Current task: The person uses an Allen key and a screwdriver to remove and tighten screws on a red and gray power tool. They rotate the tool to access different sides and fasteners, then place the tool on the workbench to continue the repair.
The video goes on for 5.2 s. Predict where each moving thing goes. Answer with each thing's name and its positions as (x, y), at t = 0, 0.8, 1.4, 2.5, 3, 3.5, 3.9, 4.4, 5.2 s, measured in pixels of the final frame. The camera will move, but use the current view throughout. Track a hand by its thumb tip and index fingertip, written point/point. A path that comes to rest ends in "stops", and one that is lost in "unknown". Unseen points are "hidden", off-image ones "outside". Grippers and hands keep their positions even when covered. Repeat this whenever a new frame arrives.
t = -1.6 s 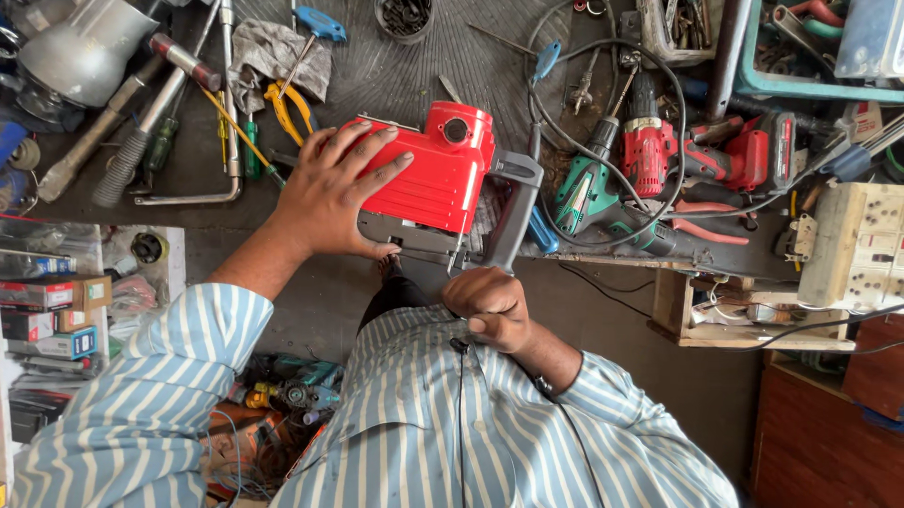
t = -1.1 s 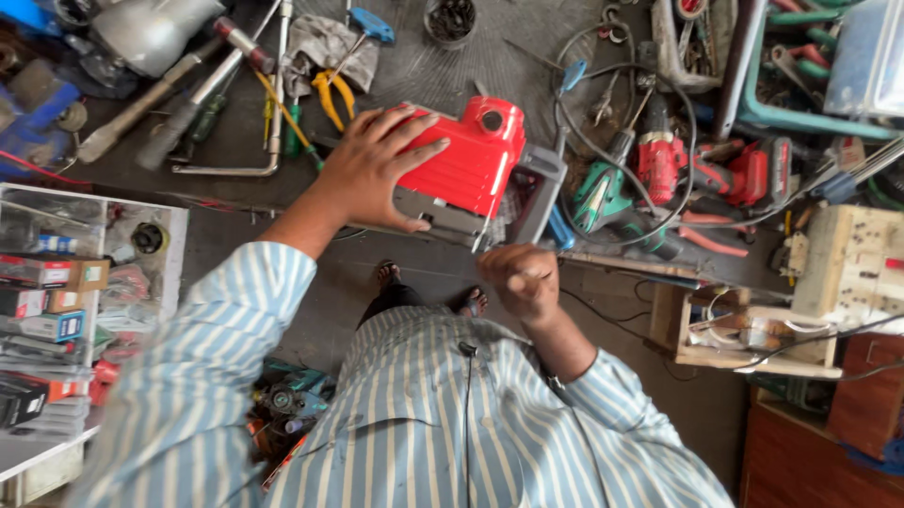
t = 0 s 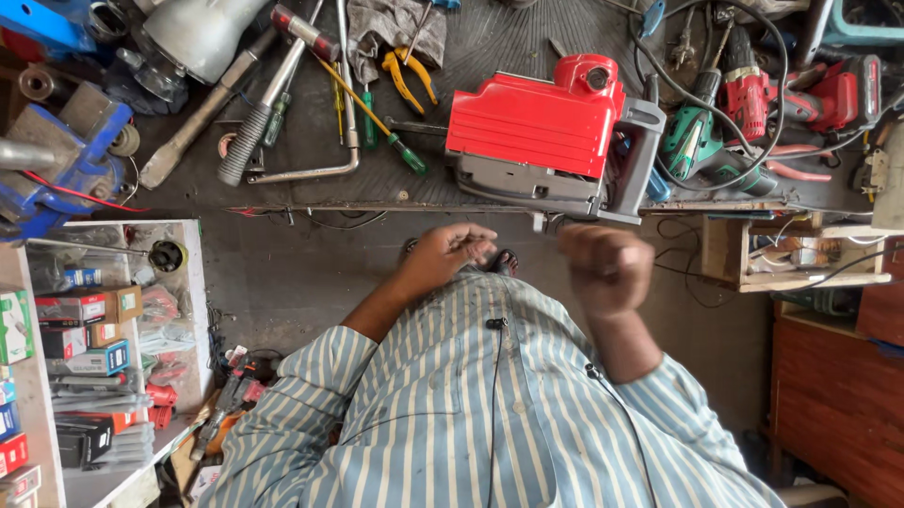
silver Allen key: (568, 234) (499, 206) (451, 202) (448, 205) (438, 208) (416, 201) (419, 202) (433, 198) (458, 206)
left hand: (482, 240)/(491, 232) (474, 199)/(479, 202) (454, 205)/(473, 205) (451, 217)/(463, 217) (332, 189)/(377, 177) (325, 207)/(386, 197) (297, 208)/(375, 209) (381, 202)/(432, 233) (574, 258)/(563, 240)
right hand: (637, 252)/(611, 273) (536, 227)/(532, 249) (374, 218)/(396, 224) (363, 219)/(400, 233) (363, 221)/(366, 218) (508, 230)/(506, 153) (505, 238)/(466, 149) (509, 243)/(461, 182) (491, 225)/(441, 184)

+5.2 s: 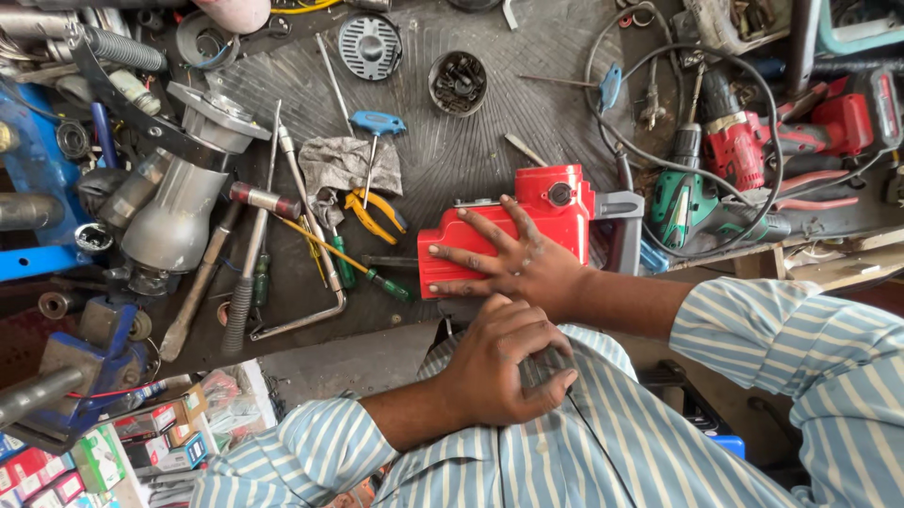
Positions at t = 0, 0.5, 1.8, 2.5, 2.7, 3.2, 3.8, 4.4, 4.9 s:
red and gray power tool: (517, 250) (513, 241) (509, 237) (529, 186) (527, 188) (512, 202) (497, 207) (503, 233) (495, 228)
silver Allen key: (445, 341) (461, 331) (371, 302) (416, 276) (414, 287) (391, 252) (428, 289) (383, 272) (349, 249)
left hand: (571, 380)/(557, 357) (593, 329)/(567, 306) (377, 301)/(384, 291) (418, 308)/(404, 281) (420, 271)/(397, 230) (395, 253)/(376, 228) (388, 245)/(406, 253) (409, 250)/(398, 289) (372, 253)/(353, 250)
right hand: (490, 317)/(431, 293) (475, 283)/(423, 274) (619, 304)/(596, 269) (622, 187)/(648, 133) (613, 196)/(642, 141) (590, 216)/(613, 167) (593, 222)/(602, 190) (575, 154)/(575, 161) (569, 165)/(600, 147)

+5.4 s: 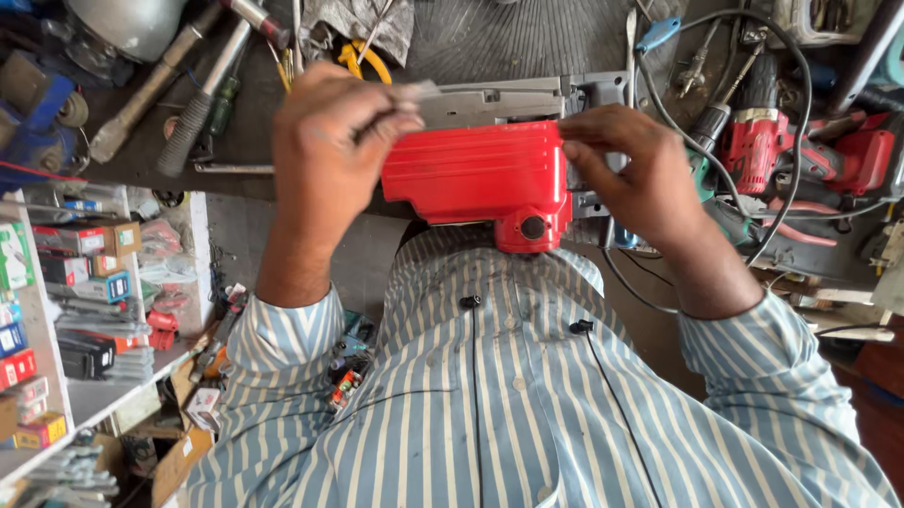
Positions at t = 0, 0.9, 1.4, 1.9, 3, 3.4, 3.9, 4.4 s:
silver Allen key: (391, 109) (476, 78) (478, 91) (469, 88) (462, 84) (475, 87) (479, 77) (573, 81)
left hand: (415, 115)/(406, 98) (435, 89)/(439, 76) (435, 101)/(438, 90) (433, 103)/(435, 98) (435, 102)/(433, 92) (435, 100)/(436, 89) (433, 101)/(431, 92) (561, 82)/(547, 82)
right hand: (566, 151)/(569, 118) (523, 72)/(524, 56) (527, 91)/(525, 76) (502, 89)/(501, 74) (476, 79)/(477, 67) (506, 81)/(510, 71) (506, 71)/(515, 65) (573, 90)/(576, 72)

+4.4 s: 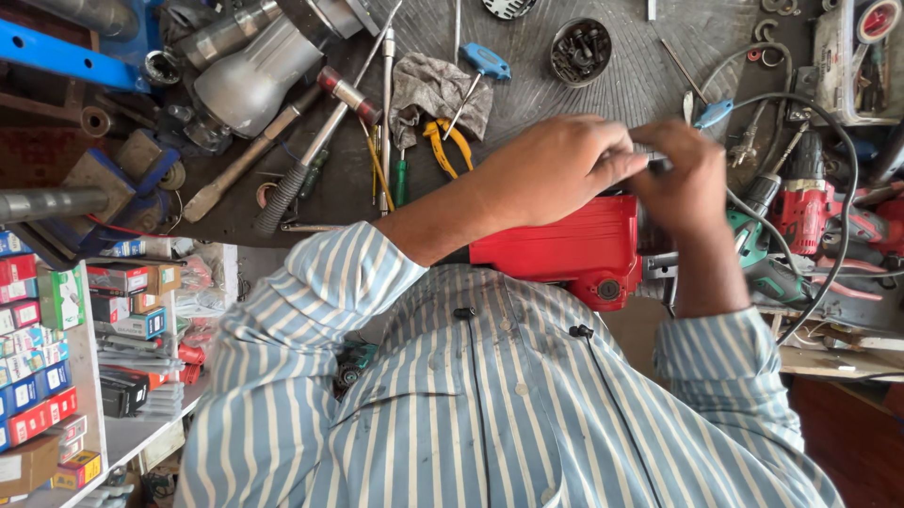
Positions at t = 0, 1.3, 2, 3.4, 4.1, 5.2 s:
silver Allen key: (636, 154) (462, 175) (460, 141) (593, 102) (598, 133) (602, 134)
left hand: (637, 162)/(616, 157) (450, 195)/(412, 182) (480, 154)/(485, 149) (539, 131)/(546, 129) (552, 138)/(547, 137) (555, 153)/(552, 141)
right hand: (628, 157)/(632, 142) (646, 141)/(653, 168) (635, 119)/(652, 150) (674, 104)/(704, 37) (640, 131)/(639, 121) (651, 135)/(660, 132)

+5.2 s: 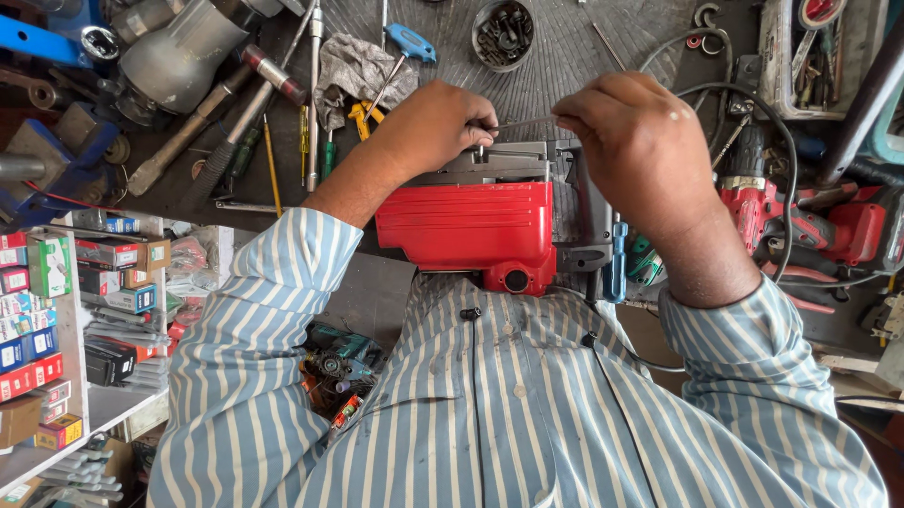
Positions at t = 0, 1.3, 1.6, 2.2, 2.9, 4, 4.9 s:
red and gray power tool: (484, 213) (484, 213) (494, 231) (491, 226) (485, 221) (485, 213) (508, 206)
silver Allen key: (528, 121) (594, 128) (514, 135) (503, 140) (485, 160) (462, 106) (608, 108)
left hand: (493, 142)/(491, 129) (608, 151)/(572, 131) (668, 128)/(612, 147) (619, 151)/(613, 143) (469, 161)/(433, 156) (481, 112)/(484, 99) (566, 131)/(567, 113)
right hand: (561, 121)/(571, 118) (610, 148)/(630, 116) (576, 182)/(576, 156) (566, 161)/(577, 149) (571, 163)/(566, 152) (566, 169)/(579, 124) (661, 96)/(661, 72)

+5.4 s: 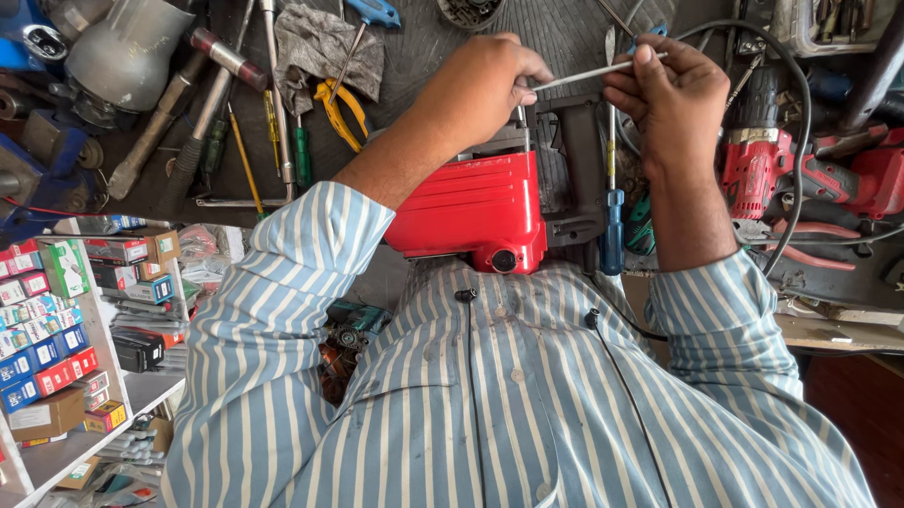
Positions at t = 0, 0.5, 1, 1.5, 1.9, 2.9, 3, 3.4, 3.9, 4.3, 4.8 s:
red and gray power tool: (477, 193) (477, 193) (477, 193) (477, 193) (499, 220) (498, 211) (496, 210) (481, 201) (478, 215) (469, 212) (444, 213)
silver Allen key: (586, 75) (584, 93) (581, 89) hidden hidden (536, 95) (530, 94) (644, 57) (656, 37) (667, 38) (657, 48)
left hand: (538, 94)/(546, 81) (537, 97)/(529, 93) (536, 98)/(523, 92) (719, 76)/(649, 75) (719, 75)/(655, 86) (695, 82)/(647, 100) (692, 86)/(638, 106) (623, 67)/(612, 70) (630, 54)/(608, 51) (630, 48)/(623, 41) (589, 70)/(592, 59)
right hand: (647, 48)/(641, 39) (644, 50)/(653, 39) (705, 2)/(676, 23) (662, 103)/(669, 81) (580, 148)/(596, 107) (548, 152)/(561, 109) (548, 152)/(560, 110) (563, 143)/(601, 94) (565, 130)/(610, 95) (609, 138)/(655, 102) (626, 102)/(654, 92)

